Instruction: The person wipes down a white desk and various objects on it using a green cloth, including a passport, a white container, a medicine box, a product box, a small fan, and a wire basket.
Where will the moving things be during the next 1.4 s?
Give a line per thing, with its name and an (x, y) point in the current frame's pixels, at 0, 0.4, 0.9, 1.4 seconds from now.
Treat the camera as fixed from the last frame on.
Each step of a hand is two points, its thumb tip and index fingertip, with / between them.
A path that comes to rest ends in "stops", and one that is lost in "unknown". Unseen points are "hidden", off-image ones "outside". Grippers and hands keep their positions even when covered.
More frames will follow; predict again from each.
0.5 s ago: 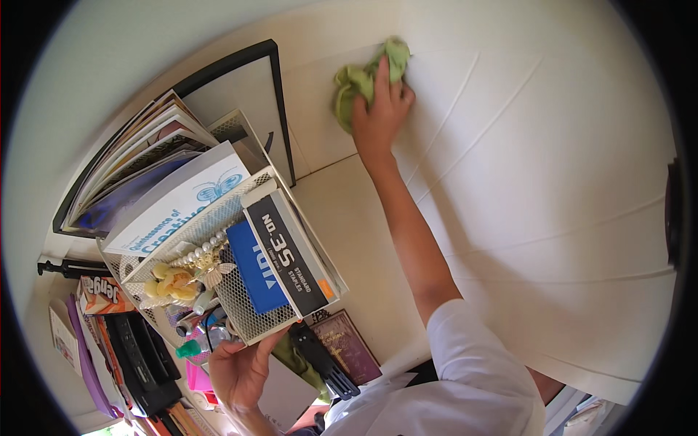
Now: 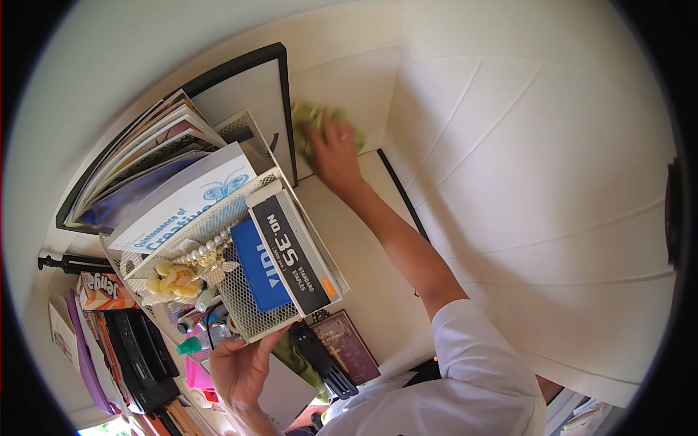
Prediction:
green cloth: (323, 131) (330, 198) (369, 198) (365, 172)
right hand: (315, 145)/(309, 119) (319, 200)/(317, 189) (370, 182)/(381, 179) (371, 159)/(376, 157)

